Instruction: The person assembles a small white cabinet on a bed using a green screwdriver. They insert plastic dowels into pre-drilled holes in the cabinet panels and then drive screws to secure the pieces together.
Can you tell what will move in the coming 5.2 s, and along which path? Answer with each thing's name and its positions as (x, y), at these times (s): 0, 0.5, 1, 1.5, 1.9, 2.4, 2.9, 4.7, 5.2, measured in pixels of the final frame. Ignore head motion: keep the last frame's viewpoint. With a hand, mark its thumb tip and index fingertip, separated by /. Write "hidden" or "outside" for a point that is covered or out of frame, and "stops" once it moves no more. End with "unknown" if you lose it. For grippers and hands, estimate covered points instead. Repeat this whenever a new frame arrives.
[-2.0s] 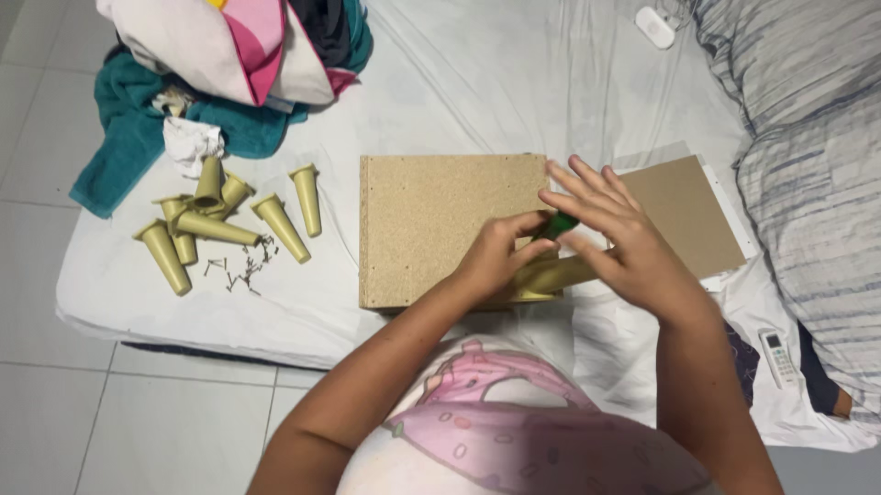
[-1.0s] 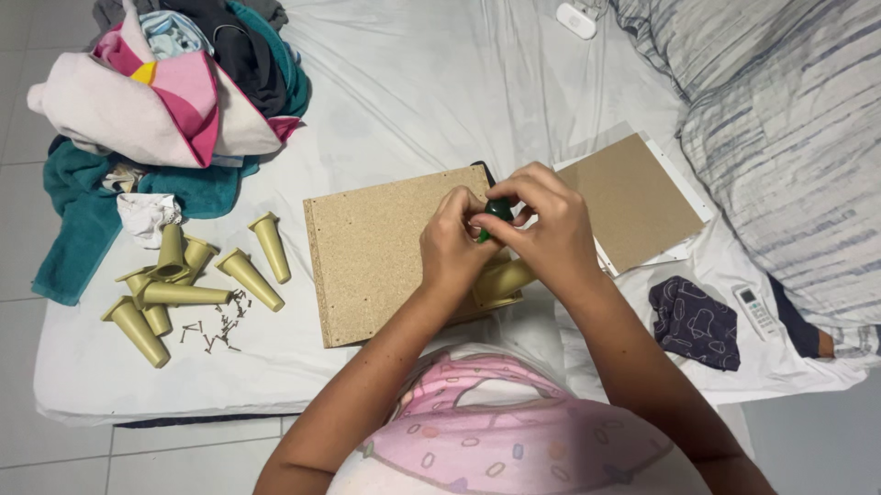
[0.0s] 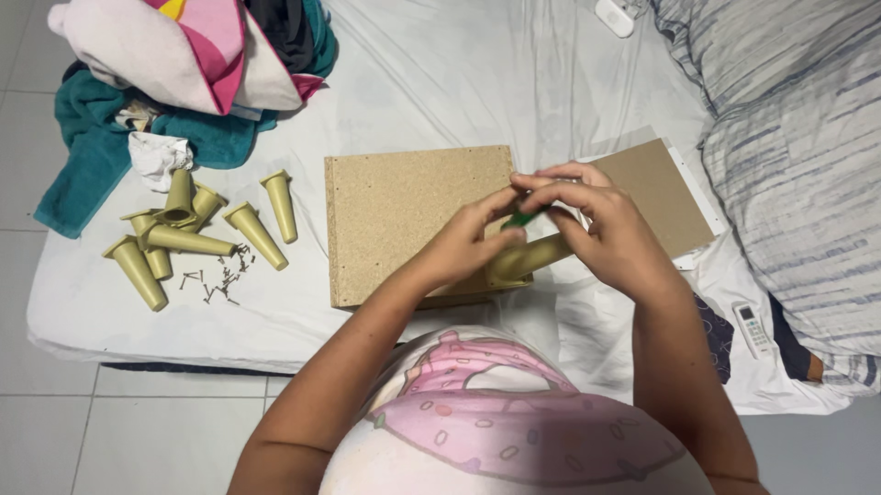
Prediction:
left hand: (529, 235)/(538, 184) (548, 238)/(535, 182) (541, 217)/(509, 197) (536, 222)/(529, 197) (507, 249)/(504, 205) (493, 256)/(492, 246) (492, 269)/(495, 238) (229, 243)/(217, 242) (236, 263)/(220, 255)
right hand: (551, 221)/(526, 207) (529, 212)/(524, 181) (508, 211)/(529, 183) (528, 224)/(534, 175) (546, 199)/(537, 169) (530, 210)/(534, 160) (510, 219)/(534, 193) unknown

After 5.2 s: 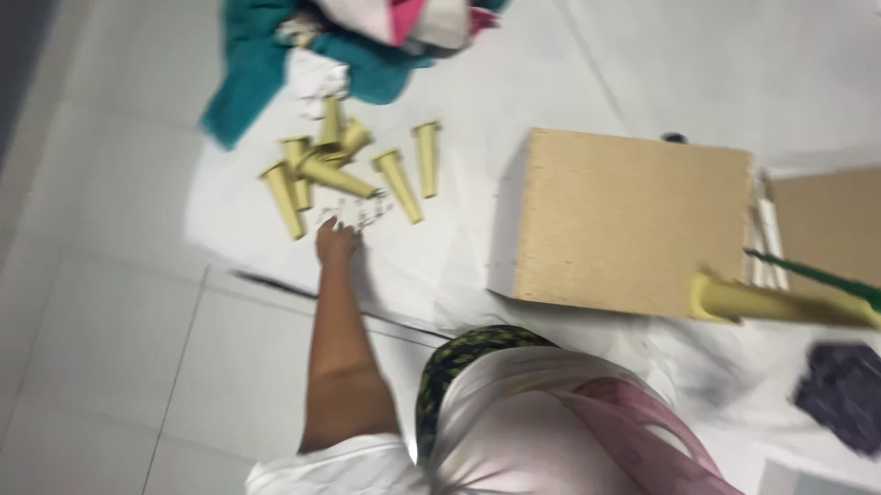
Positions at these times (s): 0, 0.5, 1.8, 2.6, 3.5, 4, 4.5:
green screwdriver: hidden outside outside outside (839, 266) (855, 239) (851, 252)
yellow plastic cabinet leg: (778, 304) (778, 304) (719, 284) (774, 294) stops
left hand: (352, 227)/(335, 216) (619, 280)/(606, 227) (700, 315)/(699, 270) (805, 280)/(775, 219) (848, 288)/(830, 239) (840, 241)/(825, 218) (817, 255)/(808, 226)

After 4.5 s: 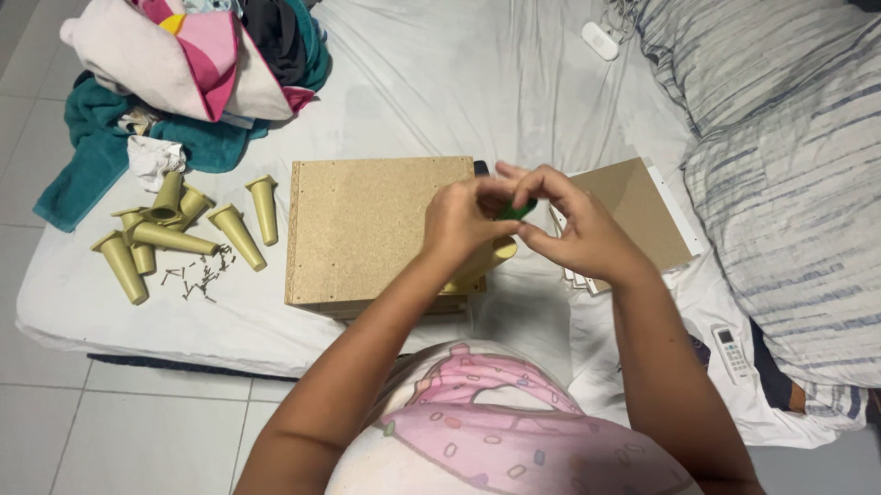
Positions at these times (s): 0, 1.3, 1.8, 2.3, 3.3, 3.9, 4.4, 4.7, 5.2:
green screwdriver: (512, 210) (519, 191) (503, 195) (523, 199) (540, 239) (504, 261) (494, 268) (486, 272) (477, 261)
yellow plastic cabinet leg: (489, 260) (516, 234) (529, 250) (515, 242) (464, 257) (464, 257) (464, 257) (461, 267) (463, 259)
left hand: (516, 221)/(506, 199) (526, 247)/(503, 199) (492, 210)/(483, 199) (538, 265)/(506, 185) (458, 297)/(448, 284) (457, 305)/(457, 287) (461, 308)/(461, 290) (461, 290)/(449, 261) (479, 276)/(470, 245)
right hand: (521, 226)/(522, 207) (518, 205)/(507, 169) (517, 212)/(510, 165) (522, 195)/(512, 159) (553, 219)/(582, 186) (503, 258)/(529, 226) (489, 270)/(511, 240) (481, 282)/(490, 249) (465, 284)/(468, 253)

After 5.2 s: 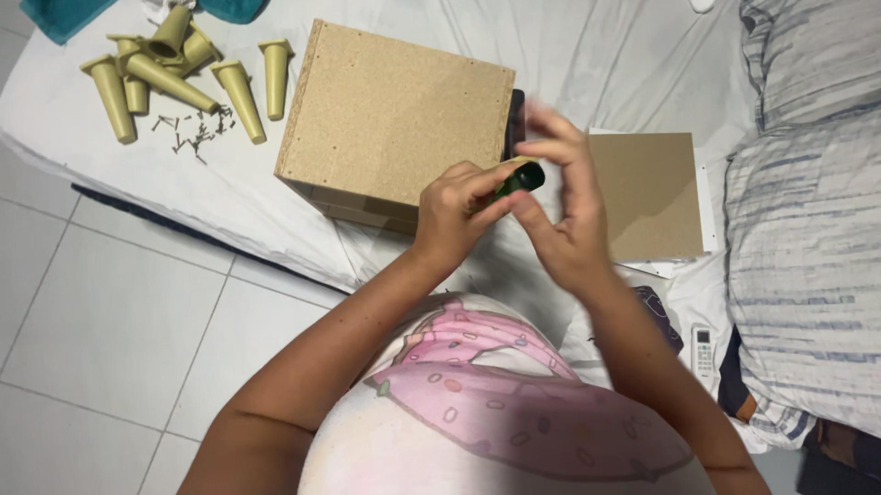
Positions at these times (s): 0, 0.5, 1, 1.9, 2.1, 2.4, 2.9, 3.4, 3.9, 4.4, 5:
green screwdriver: (519, 180) (495, 189) (498, 176) (517, 193) (505, 197) (524, 194) (495, 176) (503, 158) (509, 151) (498, 170) (499, 157)
yellow plastic cabinet leg: (498, 179) (481, 191) (502, 180) (501, 175) (462, 184) (505, 178) hidden hidden hidden (460, 179) (462, 171)
left hand: (510, 203)/(512, 164) (514, 200)/(516, 175) (510, 182)/(485, 178) (540, 201)/(522, 174) (538, 231)/(546, 152) (529, 207)/(527, 170) (521, 189)/(510, 161) (516, 171)/(488, 154) (514, 167)/(489, 148) (482, 204)/(454, 147) (475, 192)/(455, 147)
right hand: (506, 197)/(520, 163) (531, 143)/(545, 180) (473, 165)/(526, 151) (515, 182)/(543, 166) (528, 209)/(523, 173) (548, 221)/(529, 212) (516, 179)/(514, 164) (490, 159)/(514, 132) (488, 173)/(506, 122) (517, 162)/(519, 128) (520, 142)/(511, 98)

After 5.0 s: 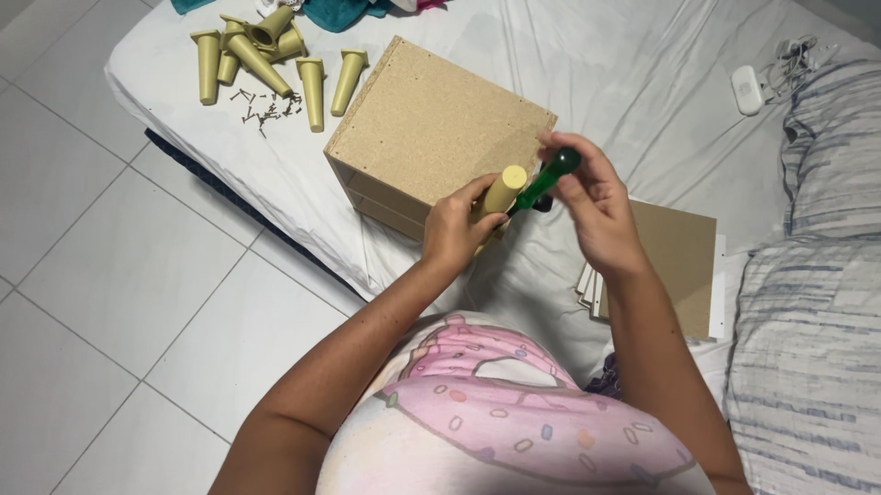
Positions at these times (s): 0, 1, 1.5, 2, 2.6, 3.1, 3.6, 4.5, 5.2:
green screwdriver: (537, 188) (478, 170) (289, 70) (231, 22) (254, 44) (270, 61) (260, 56) (309, 72) (398, 79)
yellow plastic cabinet leg: (498, 198) (425, 119) outside outside outside (175, 27) (195, 16) outside (204, 59)
left hand: (505, 221)/(496, 177) (431, 156)/(419, 67) (220, 5)/outside outside outside (187, 28)/(181, 12) (209, 16)/(201, 6) (172, 32)/(142, 1) (299, 100)/(291, 91)
right hand: (559, 178)/(559, 139) (441, 173)/(453, 164) (261, 76)/(262, 40) (201, 37)/(210, 24) (238, 58)/(215, 42) (247, 68)/(250, 64) (238, 62)/(235, 49) (287, 63)/(302, 65) (378, 104)/(385, 97)

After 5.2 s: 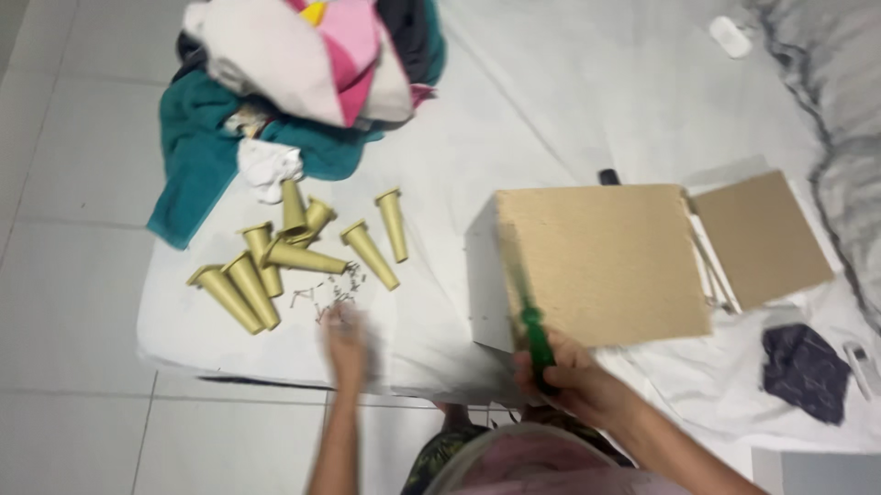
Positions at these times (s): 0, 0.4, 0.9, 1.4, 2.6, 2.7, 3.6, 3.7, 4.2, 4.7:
green screwdriver: (531, 320) (741, 330) (720, 259) (681, 241) (779, 227) (731, 226) (685, 340) (659, 360) (632, 362) (577, 349)
small white and chipboard cabinet: (595, 268) (578, 261) (556, 259) (556, 276) (638, 278) (624, 273) (672, 351) stops
left hand: (359, 315)/(341, 306) (495, 325)/(470, 312) (493, 324)/(476, 303) (474, 273)/(486, 264) (518, 270)/(521, 260) (466, 250)/(472, 248) (512, 356)/(504, 326) (527, 366)/(519, 333) (540, 357)/(526, 332) (539, 359)/(522, 325)
right hand: (547, 370)/(523, 338) (699, 354)/(709, 347) (696, 268)/(692, 270) (645, 252)/(656, 258) (751, 232)/(754, 240) (717, 236)/(724, 245) (704, 359)/(695, 329) (682, 378)/(666, 355) (657, 372)/(636, 360) (573, 334)/(572, 314)

